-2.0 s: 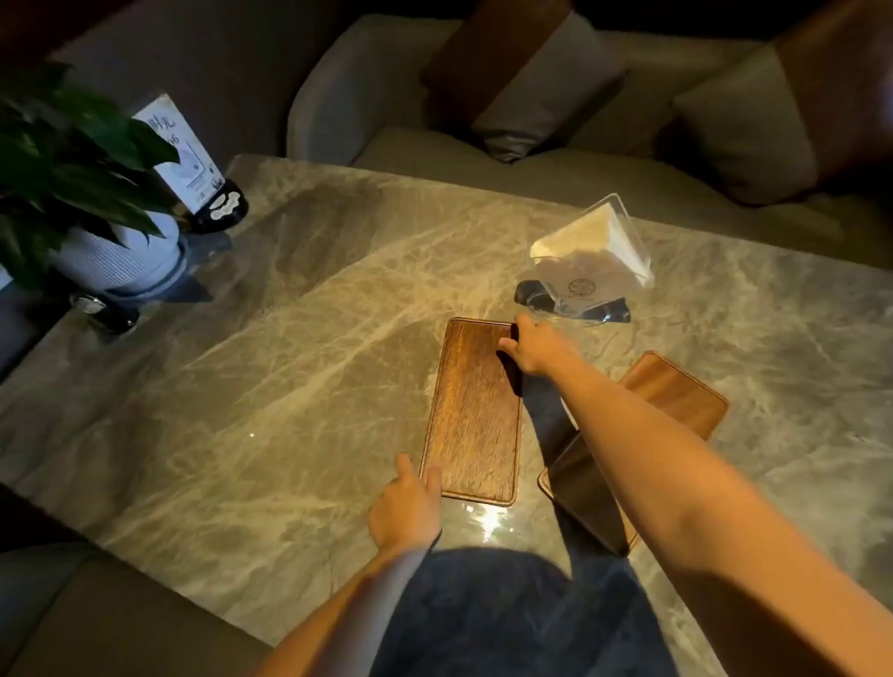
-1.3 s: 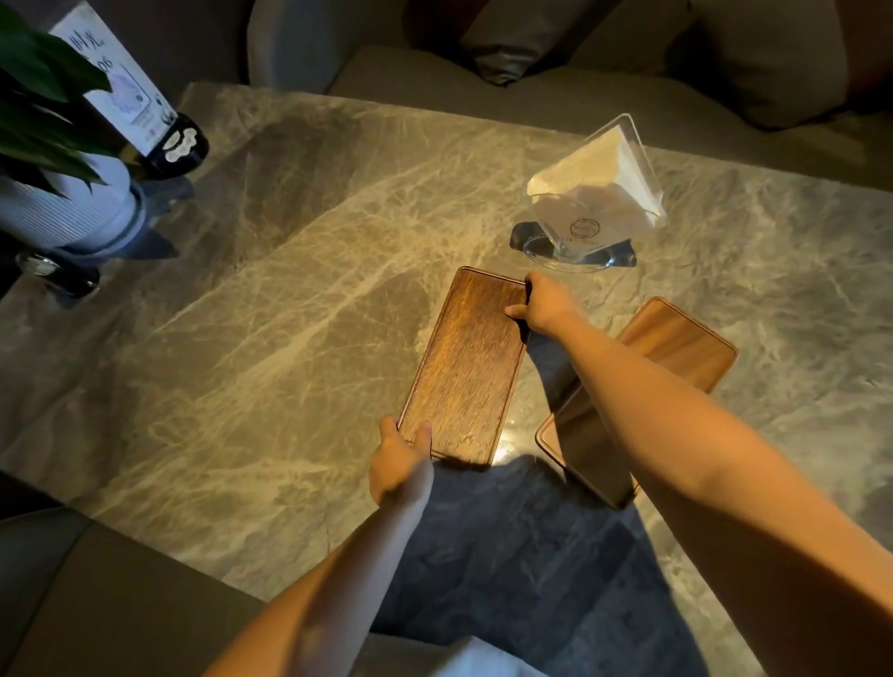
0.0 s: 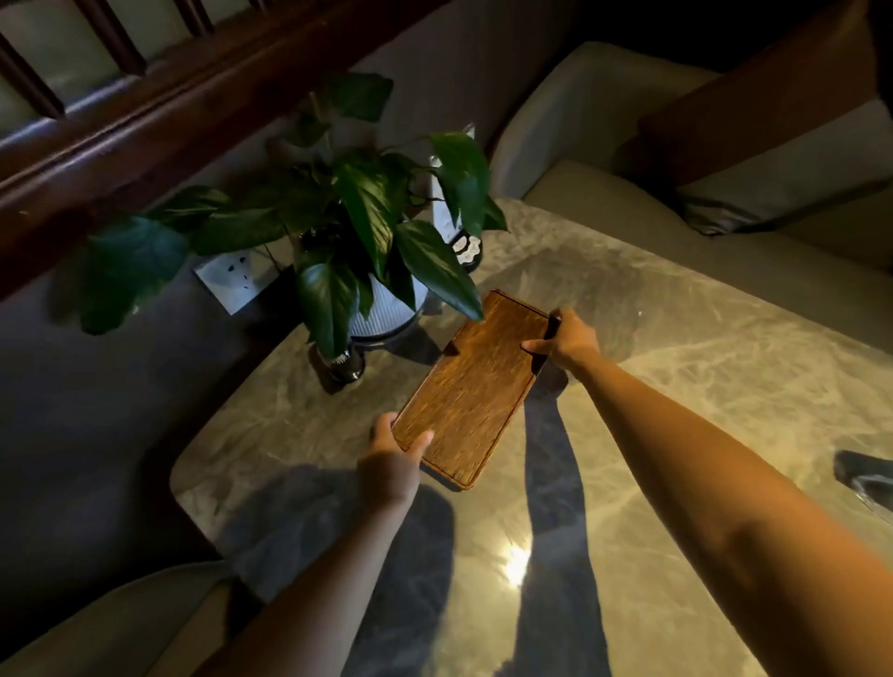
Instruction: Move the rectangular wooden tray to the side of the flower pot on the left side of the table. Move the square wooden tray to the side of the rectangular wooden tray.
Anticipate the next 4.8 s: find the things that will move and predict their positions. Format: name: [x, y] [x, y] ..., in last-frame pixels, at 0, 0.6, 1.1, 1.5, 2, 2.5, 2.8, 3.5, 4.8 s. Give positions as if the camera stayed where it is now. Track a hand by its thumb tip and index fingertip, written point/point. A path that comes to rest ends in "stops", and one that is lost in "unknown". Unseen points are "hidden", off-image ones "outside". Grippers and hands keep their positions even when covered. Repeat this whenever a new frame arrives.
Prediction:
dark wooden tray: [474, 388] [441, 371] [435, 360] [445, 350] stops
left hand: [431, 427]/[400, 415] [404, 396]/[376, 385] [393, 385]/[361, 375] [441, 411]/[412, 399] [665, 504]/[642, 436] outside outside outside outside
right hand: [520, 342]/[550, 320] [487, 327]/[509, 308] [481, 324]/[503, 301] [527, 330]/[560, 285] [720, 493]/[774, 438] outside outside outside outside

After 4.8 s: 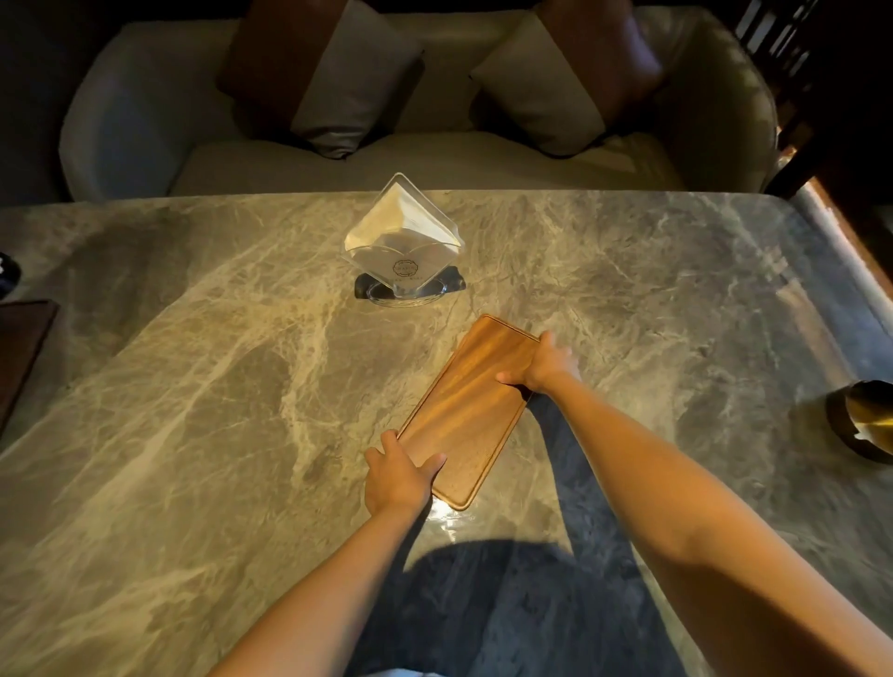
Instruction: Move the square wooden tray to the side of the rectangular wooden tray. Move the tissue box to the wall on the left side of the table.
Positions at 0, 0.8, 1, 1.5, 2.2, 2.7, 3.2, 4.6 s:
lighter striped wooden tray: [467, 410] [213, 387] [127, 397] [71, 402] [68, 385] [66, 379] [64, 372] [64, 372]
left hand: [442, 451]/[394, 435] [167, 436]/[121, 426] [80, 451]/[36, 446] [42, 456]/outside [48, 437]/outside [45, 434]/outside [44, 402]/[4, 382] [380, 263]/[375, 207]
right hand: [496, 375]/[547, 340] [243, 345]/[308, 308] [150, 354]/[220, 314] [93, 358]/[148, 316] [94, 347]/[136, 302] [88, 338]/[128, 288] [67, 335]/[88, 268] [426, 264]/[445, 191]

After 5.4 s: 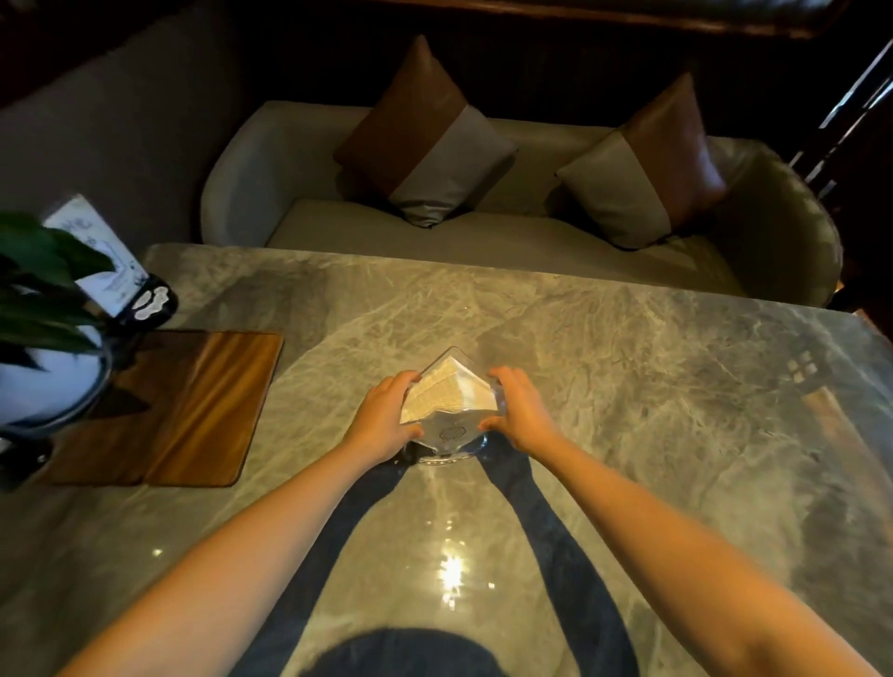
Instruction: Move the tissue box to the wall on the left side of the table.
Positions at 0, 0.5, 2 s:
clear acrylic tissue holder: [449, 406] [261, 491] outside
left hand: [425, 430]/[417, 372] [220, 540]/[200, 470] outside
right hand: [479, 425]/[487, 374] [287, 500]/[286, 429] outside

